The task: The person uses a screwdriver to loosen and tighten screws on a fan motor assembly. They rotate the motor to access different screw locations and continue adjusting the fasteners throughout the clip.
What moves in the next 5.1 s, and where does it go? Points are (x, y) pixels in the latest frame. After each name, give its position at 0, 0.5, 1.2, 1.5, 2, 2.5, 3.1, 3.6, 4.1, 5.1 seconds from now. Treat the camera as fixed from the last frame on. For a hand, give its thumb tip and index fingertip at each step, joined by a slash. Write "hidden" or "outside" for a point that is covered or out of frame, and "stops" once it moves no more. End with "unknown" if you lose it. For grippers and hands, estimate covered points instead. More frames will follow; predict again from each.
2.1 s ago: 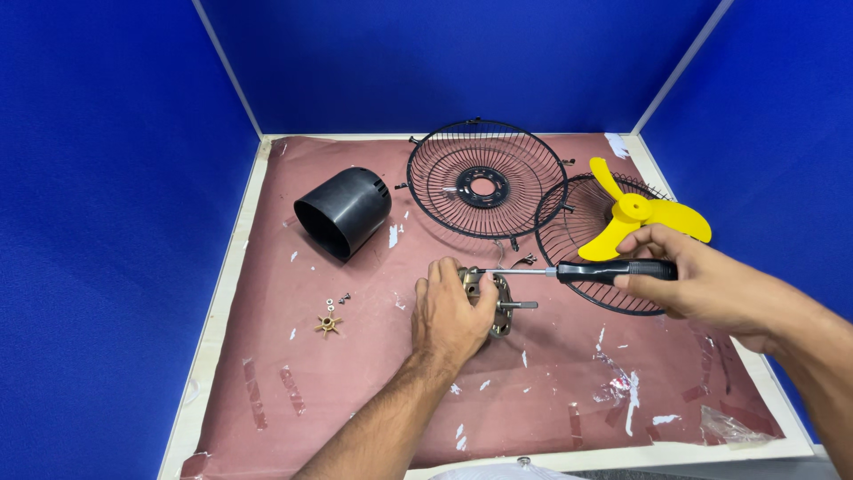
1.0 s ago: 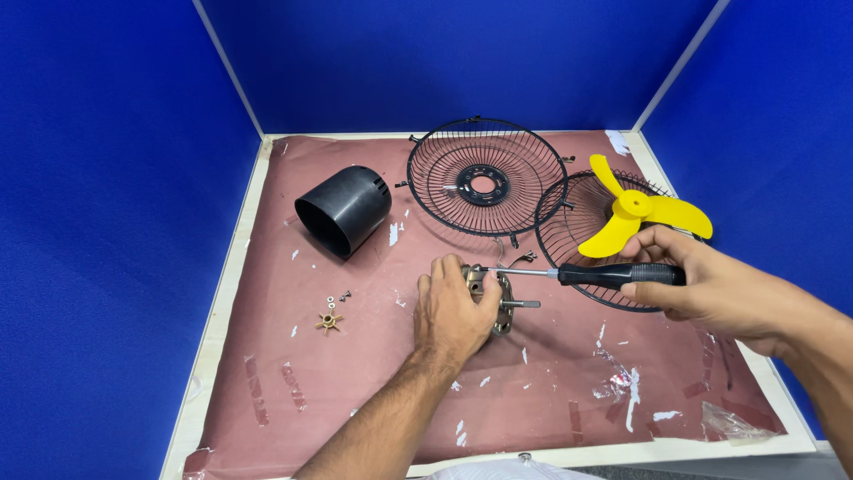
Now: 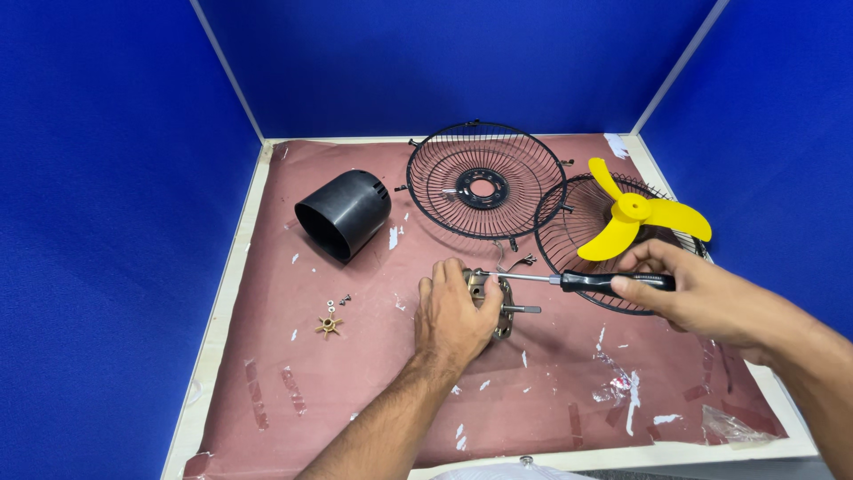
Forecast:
black-handled screwdriver: (584, 281) (585, 282) (591, 279) (591, 290) (596, 289) (596, 289) (592, 297) (580, 279) (569, 272) (573, 278)
left hand: (496, 283)/(464, 273) (499, 285)/(468, 274) (503, 285)/(471, 275) (505, 285)/(472, 274) (511, 291)/(478, 277) (516, 296)/(478, 276) (512, 295)/(475, 273) (499, 289)/(462, 273) (486, 285)/(454, 271) (489, 288)/(458, 271)
right hand: (614, 285)/(625, 277) (618, 279)/(632, 281) (629, 295)/(637, 269) (627, 275)/(640, 291) (637, 273)/(651, 291) (640, 274)/(647, 296) (629, 286)/(640, 305) (615, 284)/(633, 279) (609, 296)/(613, 254) (604, 295)/(612, 261)

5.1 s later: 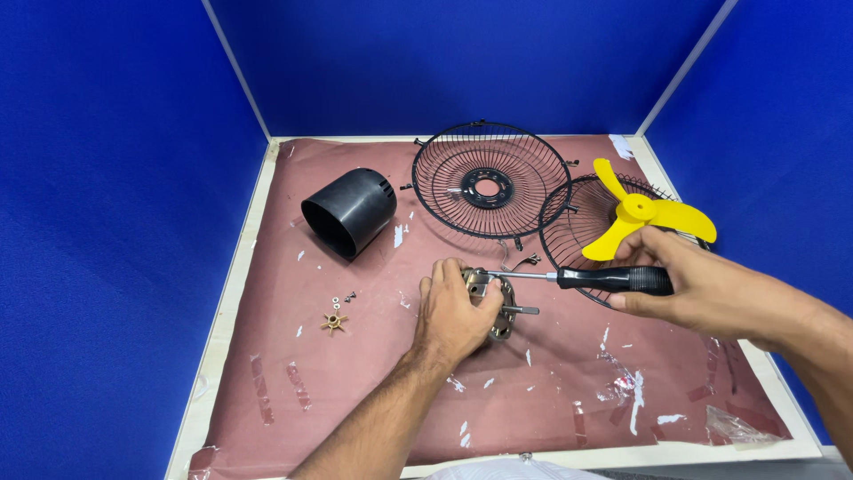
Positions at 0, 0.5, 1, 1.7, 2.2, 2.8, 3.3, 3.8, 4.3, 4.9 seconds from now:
black-handled screwdriver: (580, 279) (573, 269) (570, 264) (564, 256) (571, 253) (579, 257) stops
right hand: (611, 296)/(619, 262) (614, 259)/(618, 246) (621, 224)/(623, 253) (600, 261)/(609, 231) (613, 243)/(621, 222) (620, 254)/(630, 221) (618, 262)/(624, 227) (618, 268)/(622, 237) (621, 261)/(629, 241) (617, 258)/(621, 230)

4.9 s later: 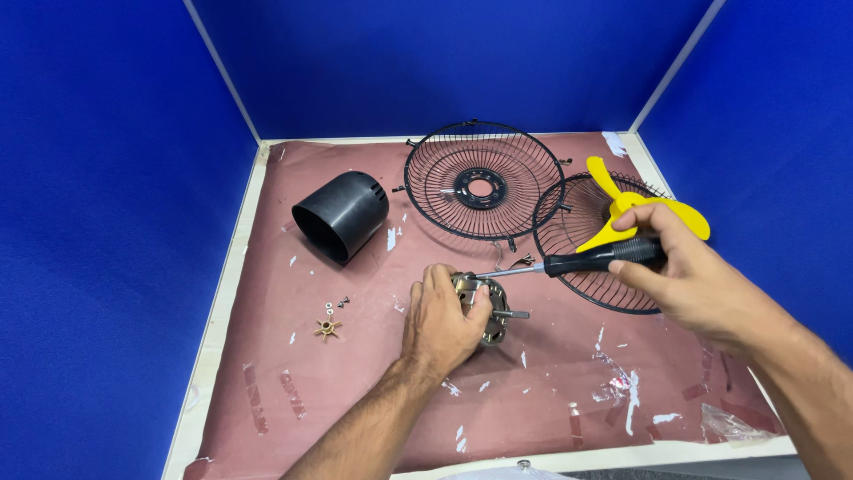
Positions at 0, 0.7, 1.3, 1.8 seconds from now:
right hand: (608, 259)/(612, 229) (602, 263)/(622, 239) (612, 231)/(619, 230) (613, 238)/(625, 236)

